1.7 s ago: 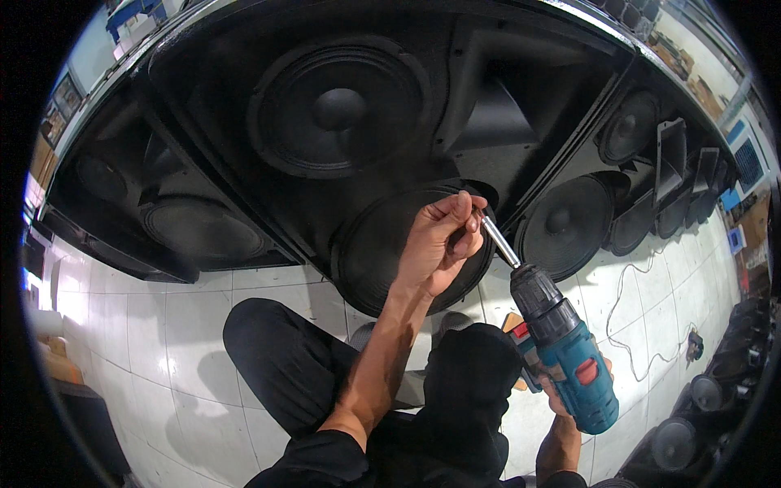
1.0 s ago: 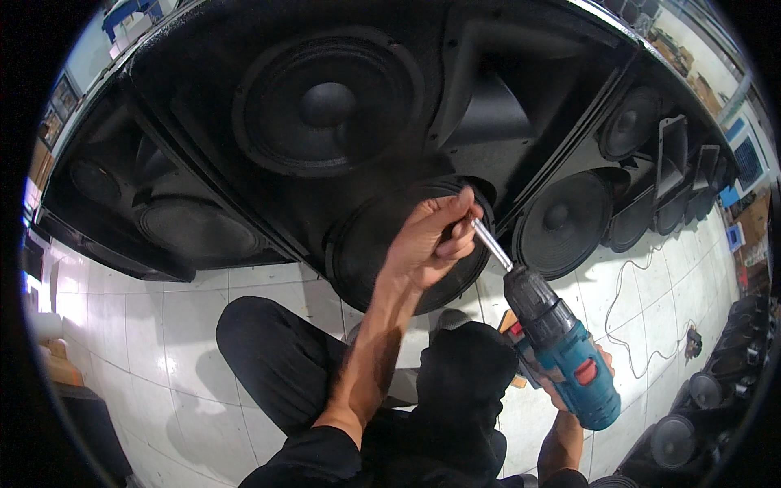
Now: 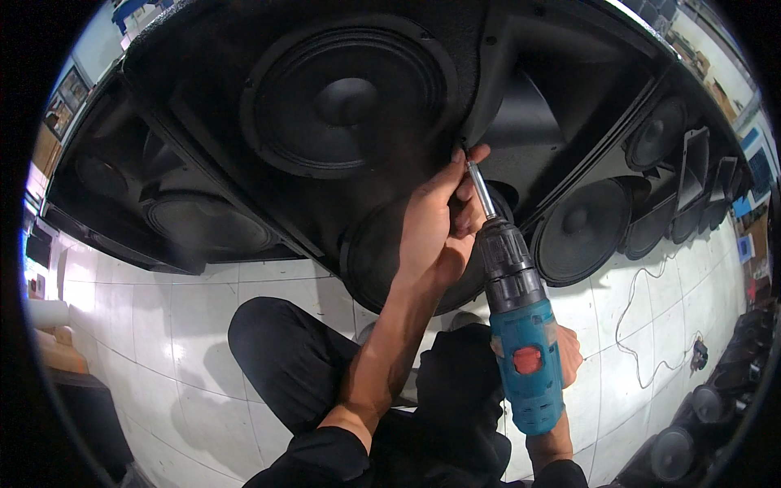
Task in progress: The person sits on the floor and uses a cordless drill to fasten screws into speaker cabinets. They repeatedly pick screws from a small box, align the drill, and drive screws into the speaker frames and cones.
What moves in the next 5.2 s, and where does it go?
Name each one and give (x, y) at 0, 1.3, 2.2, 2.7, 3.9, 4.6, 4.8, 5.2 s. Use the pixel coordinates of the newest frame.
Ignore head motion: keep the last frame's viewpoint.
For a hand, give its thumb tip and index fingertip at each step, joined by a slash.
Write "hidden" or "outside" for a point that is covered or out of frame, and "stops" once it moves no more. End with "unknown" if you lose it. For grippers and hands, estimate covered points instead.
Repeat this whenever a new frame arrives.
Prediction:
teal cordless drill: (522, 325) (578, 343) (571, 370) (569, 372) (592, 283) (596, 274) (577, 279) (613, 340)
small black screw: hidden hidden (509, 218) (497, 224) (480, 57) (485, 42) stops
left hand: (454, 157)/(484, 159) (491, 213)/(499, 209) (498, 210)/(515, 221) (493, 206)/(507, 225) (474, 65)/(510, 69) (476, 220)/(480, 219) (484, 241)/(484, 235) (488, 210)/(495, 205)
right hand: (495, 337)/(514, 323) (539, 374)/(586, 349) (542, 393)/(574, 373) (537, 394)/(576, 367) (545, 322)/(596, 290) (557, 312)/(591, 282) (565, 299)/(591, 264) (563, 373)/(620, 340)

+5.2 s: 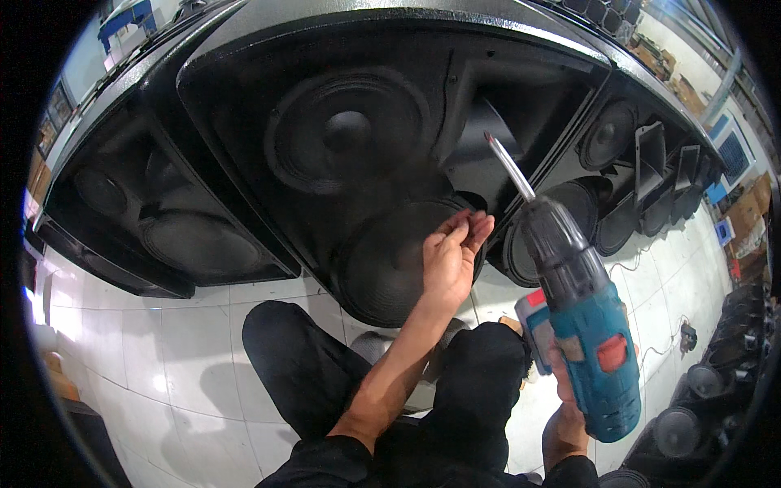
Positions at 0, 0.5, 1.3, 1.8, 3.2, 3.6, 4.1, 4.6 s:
teal cordless drill: (587, 320) (576, 362) (574, 355) (596, 305) (643, 215) (634, 209) (649, 307) (597, 423)
small black screw: hidden (480, 210) (490, 223) (501, 106) (491, 53) (491, 53) hidden hidden
left hand: (462, 220)/(468, 216) (464, 195)/(481, 206) (486, 207)/(495, 212) (492, 120)/(515, 122) (487, 100)/(526, 127) (512, 138)/(548, 178) (525, 221)/(527, 236) (522, 345)/(521, 343)
right hand: (546, 355)/(593, 318) (550, 382)/(585, 375) (545, 389)/(585, 357) (537, 346)/(588, 309) (606, 255)/(668, 202) (585, 250)/(646, 195) (609, 322)/(641, 286) (582, 424)/(586, 423)

